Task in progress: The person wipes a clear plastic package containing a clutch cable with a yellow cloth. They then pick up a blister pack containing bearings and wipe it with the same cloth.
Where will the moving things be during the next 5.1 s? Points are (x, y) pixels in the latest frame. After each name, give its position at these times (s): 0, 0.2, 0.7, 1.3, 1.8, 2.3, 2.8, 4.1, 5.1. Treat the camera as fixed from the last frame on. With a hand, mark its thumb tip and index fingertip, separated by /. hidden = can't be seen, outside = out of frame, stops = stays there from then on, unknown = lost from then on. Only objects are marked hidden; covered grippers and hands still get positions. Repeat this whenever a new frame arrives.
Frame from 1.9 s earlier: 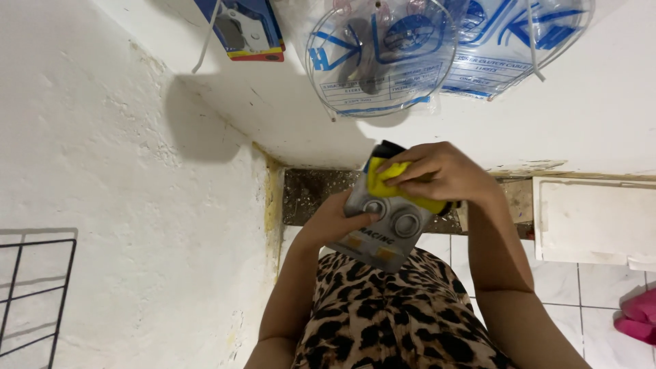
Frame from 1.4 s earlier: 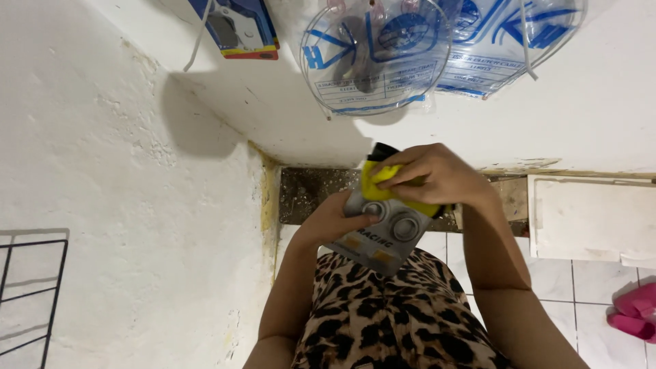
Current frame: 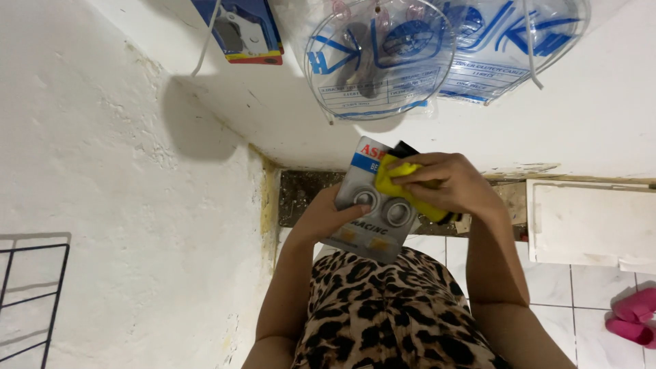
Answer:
ASB bearing blister pack: (379, 203) (384, 211) (381, 204) (373, 194) (381, 206) (390, 227) (388, 216) (389, 220) (380, 200)
yellow cloth with black edge: (400, 179) (387, 172) (391, 171) (411, 181) (394, 175) (379, 186) (393, 168) (384, 172) (400, 176)
left hand: (371, 211)/(370, 198) (376, 216)/(374, 201) (376, 210)/(374, 197) (368, 207)/(367, 192) (371, 216)/(372, 199) (381, 229)/(376, 224) (376, 222)/(377, 205) (374, 225)/(375, 209) (373, 208)/(368, 187)
right hand: (406, 187)/(393, 182) (392, 179)/(380, 174) (397, 179)/(385, 173) (415, 191)/(405, 186) (396, 186)/(386, 182) (389, 195)/(373, 195) (401, 187)/(382, 182) (387, 189)/(377, 188) (398, 192)/(392, 189)

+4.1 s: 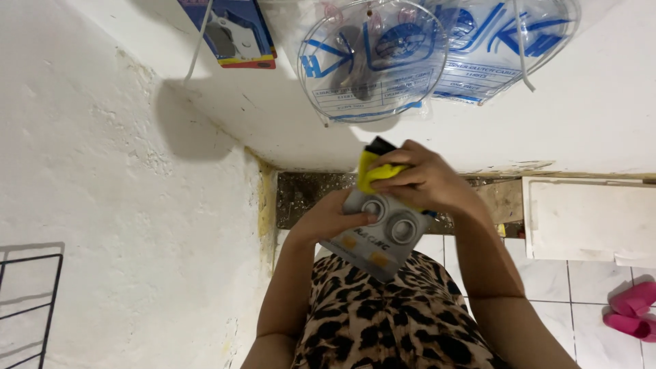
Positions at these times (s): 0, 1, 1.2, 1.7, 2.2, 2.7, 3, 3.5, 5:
ASB bearing blister pack: (386, 218) (377, 199) (373, 198) (390, 218) (394, 228) (382, 206) (389, 221) (392, 230) (372, 210)
yellow cloth with black edge: (380, 171) (396, 174) (408, 173) (377, 175) (371, 184) (395, 169) (379, 177) (374, 182) (396, 179)
left hand: (371, 224)/(372, 208) (370, 207)/(365, 186) (365, 207)/(362, 186) (376, 220)/(376, 208) (384, 224)/(372, 229) (373, 216)/(373, 198) (380, 220)/(367, 219) (382, 229)/(376, 221) (362, 216)/(362, 201)
right hand: (384, 188)/(373, 187) (394, 190)/(388, 187) (407, 188)/(398, 185) (380, 192)/(374, 190) (373, 198)/(366, 196) (390, 187)/(383, 184) (381, 195)/(374, 194) (378, 197)/(371, 198) (396, 194)/(389, 188)

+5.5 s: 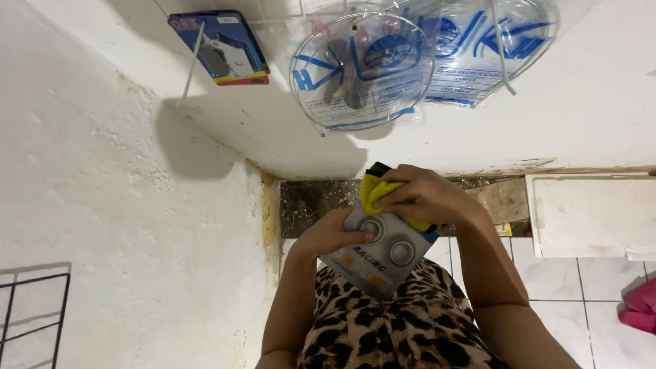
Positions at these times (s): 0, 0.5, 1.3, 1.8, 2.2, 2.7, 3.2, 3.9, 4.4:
ASB bearing blister pack: (384, 239) (401, 250) (395, 234) (370, 184) (361, 161) (360, 142) (361, 133) (356, 134) (359, 141)
yellow cloth with black edge: (381, 193) (388, 201) (389, 183) (389, 161) (400, 133) (397, 122) (385, 118) (382, 120) (401, 121)
left hand: (368, 241)/(374, 222) (382, 255)/(386, 241) (378, 234)/(381, 229) (358, 192)/(353, 177) (350, 176)/(343, 156) (349, 159)/(343, 139) (348, 150)/(343, 131) (345, 151)/(343, 137) (349, 159)/(347, 145)
right hand: (382, 208)/(376, 205) (391, 216)/(382, 215) (388, 202)/(380, 198) (386, 176)/(380, 170) (393, 149)/(386, 141) (386, 136)/(380, 126) (380, 127)/(374, 122) (379, 130)/(370, 124) (391, 127)/(384, 118)

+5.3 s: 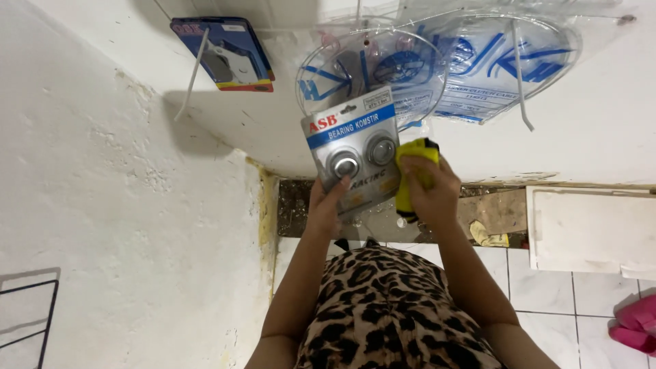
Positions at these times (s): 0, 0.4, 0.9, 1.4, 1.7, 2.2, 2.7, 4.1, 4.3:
ASB bearing blister pack: (355, 154) (366, 163) (364, 161) (372, 174) (364, 165) (371, 172) (365, 166) (389, 174) (374, 196)
yellow cloth with black edge: (415, 167) (423, 156) (426, 166) (396, 169) (385, 186) (403, 171) (394, 183) (370, 202) (384, 175)
left hand: (350, 178)/(349, 170) (356, 183)/(356, 177) (352, 187)/(353, 177) (363, 191)/(366, 187) (354, 183)/(358, 180) (367, 190)/(371, 192) (354, 186)/(360, 184) (372, 212)/(362, 199) (380, 209)/(366, 201)
right hand: (406, 165)/(403, 158) (412, 162)/(408, 155) (414, 171)/(409, 164) (390, 175)/(387, 167) (390, 202)/(379, 194) (396, 172)/(394, 171) (393, 192)/(387, 186) (368, 217)/(364, 207) (381, 193)/(378, 183)

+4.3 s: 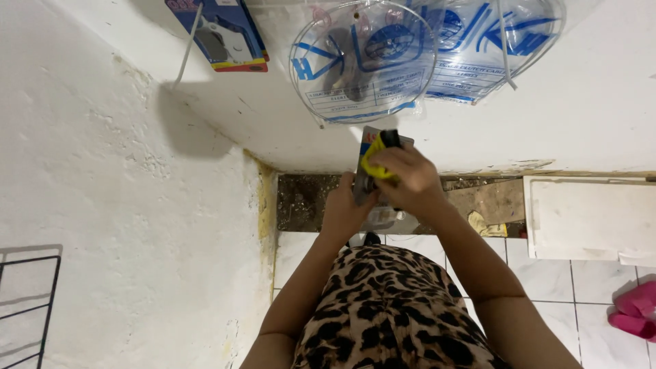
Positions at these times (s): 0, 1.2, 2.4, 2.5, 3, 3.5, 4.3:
ASB bearing blister pack: (369, 179) (373, 168) (370, 170) (371, 169) (381, 158) (375, 155) (364, 165)
yellow cloth with black edge: (378, 157) (395, 152) (391, 152) (390, 154) (380, 175) (375, 175) (413, 167)
left hand: (375, 192)/(361, 185) (369, 187)/(365, 171) (370, 186)/(368, 176) (370, 186)/(368, 175) (370, 186)/(367, 173) (363, 189)/(360, 176) (355, 183)/(348, 168)
right hand: (375, 175)/(371, 164) (389, 156)/(386, 146) (382, 160)/(381, 148) (382, 162)/(380, 150) (374, 176)/(371, 167) (368, 177)/(367, 167) (405, 160)/(407, 148)

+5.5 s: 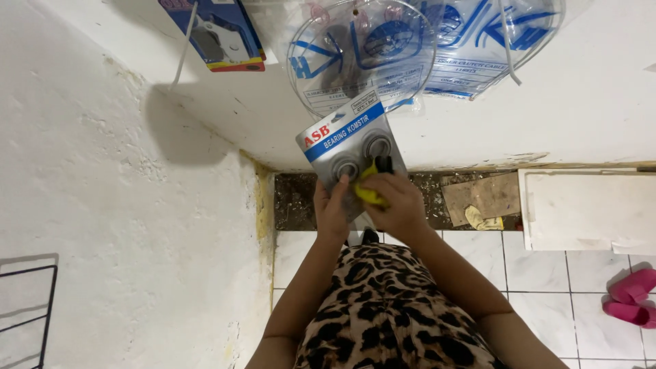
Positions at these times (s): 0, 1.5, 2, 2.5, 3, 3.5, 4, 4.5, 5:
ASB bearing blister pack: (354, 152) (348, 142) (344, 137) (352, 141) (350, 143) (358, 151) (344, 147) stops
yellow cloth with black edge: (372, 187) (370, 182) (364, 191) (371, 195) (374, 194) (389, 179) (371, 208) (402, 184) (393, 192)
left hand: (348, 178)/(338, 163) (344, 170)/(342, 156) (342, 165)/(342, 153) (349, 154)/(346, 161) (344, 164)/(353, 158) (352, 168)/(356, 161) (328, 170)/(341, 161) (318, 174)/(341, 157) (319, 169)/(336, 157)
right hand: (363, 193)/(363, 184) (359, 191)/(361, 182) (357, 200)/(356, 190) (366, 204)/(367, 191) (366, 203)/(368, 187) (380, 188)/(383, 174) (363, 217)/(363, 208) (392, 190)/(395, 180) (383, 201)/(385, 188)

